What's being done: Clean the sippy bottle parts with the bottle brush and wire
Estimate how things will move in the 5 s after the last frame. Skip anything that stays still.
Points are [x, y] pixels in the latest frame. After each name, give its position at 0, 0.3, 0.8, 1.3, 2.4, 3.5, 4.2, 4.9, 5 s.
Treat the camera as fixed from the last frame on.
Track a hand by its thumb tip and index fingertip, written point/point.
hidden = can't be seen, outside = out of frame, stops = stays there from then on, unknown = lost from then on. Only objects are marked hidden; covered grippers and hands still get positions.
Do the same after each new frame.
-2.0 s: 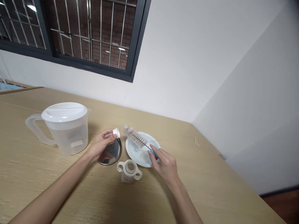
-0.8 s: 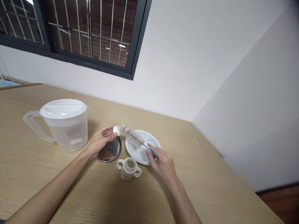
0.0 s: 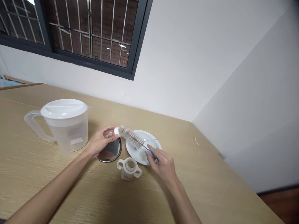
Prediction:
bottle brush with blue handle: [137, 140] [139, 139] [137, 139] [139, 139] [138, 138] [137, 139] [143, 136] stops
left hand: [118, 136]/[116, 127] [117, 136]/[116, 127] [118, 136]/[117, 127] [117, 134]/[116, 129] [116, 131]/[118, 134] [117, 132]/[119, 134] [116, 131]/[118, 130] [116, 132]/[116, 125] [115, 131]/[115, 125]

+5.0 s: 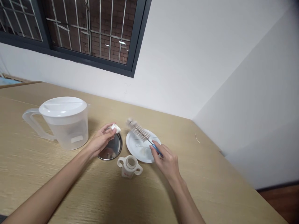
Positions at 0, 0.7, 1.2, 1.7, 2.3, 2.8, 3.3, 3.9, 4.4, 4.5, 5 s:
left hand: [115, 130]/[115, 124] [116, 131]/[115, 129] [120, 138]/[117, 127] [121, 138]/[117, 128] [121, 138]/[115, 126] [120, 138]/[113, 124] [118, 137]/[119, 126] [117, 137]/[118, 128] [119, 136]/[117, 128] stops

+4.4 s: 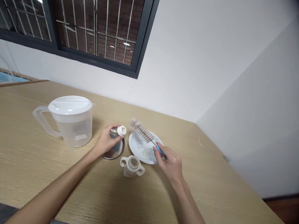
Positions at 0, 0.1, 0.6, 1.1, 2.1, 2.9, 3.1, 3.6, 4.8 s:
left hand: [122, 136]/[121, 127] [123, 136]/[121, 128] [123, 136]/[122, 127] [124, 136]/[121, 127] [124, 136]/[120, 127] [123, 132]/[120, 128] [122, 130]/[120, 129] [121, 128]/[123, 128] [124, 137]/[121, 127]

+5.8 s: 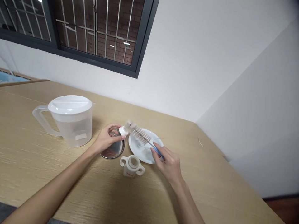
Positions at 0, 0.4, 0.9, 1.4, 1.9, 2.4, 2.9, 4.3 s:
bottle brush with blue handle: [143, 137] [143, 136] [142, 138] [144, 136] [148, 134] [148, 133] [152, 132] [170, 129]
white bottle collar ring: [123, 131] [124, 131] [123, 131] [123, 130] [123, 130] [117, 125] [112, 132] hidden
left hand: [125, 137]/[121, 127] [125, 137]/[121, 127] [124, 137]/[121, 127] [124, 137]/[120, 127] [124, 136]/[120, 126] [119, 130]/[115, 122] [113, 137]/[116, 128] [129, 134]/[129, 135]
right hand: [154, 150]/[153, 143] [154, 150]/[153, 143] [154, 151]/[153, 144] [155, 150]/[154, 144] [157, 149]/[156, 143] [158, 148]/[158, 143] [160, 147]/[160, 142] [174, 143]/[173, 140]

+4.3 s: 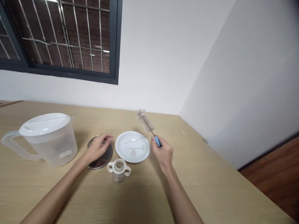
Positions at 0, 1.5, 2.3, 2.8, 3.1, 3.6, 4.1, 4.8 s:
bottle brush with blue handle: [149, 127] [153, 124] [126, 140] [125, 139] [125, 140] [125, 141] [127, 139] [128, 139]
clear silicone bottle nipple: [133, 152] [134, 144] [108, 137] stops
left hand: [112, 140]/[113, 141] [132, 149]/[136, 143] [108, 140]/[104, 133] [107, 142]/[104, 136] [107, 143]/[105, 138] stops
right hand: [154, 139]/[154, 137] [159, 137]/[157, 137] [139, 149]/[137, 144] [138, 149]/[136, 144] [137, 149]/[136, 144] [138, 149]/[136, 144] [140, 148]/[138, 143] [141, 147]/[139, 143]

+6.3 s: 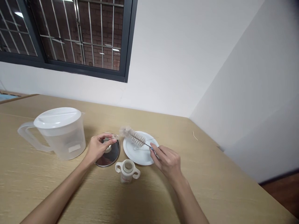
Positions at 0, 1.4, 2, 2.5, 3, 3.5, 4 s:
clear silicone bottle nipple: [115, 137] [116, 137] [114, 136] [114, 137] [112, 137] [111, 140] [110, 141]

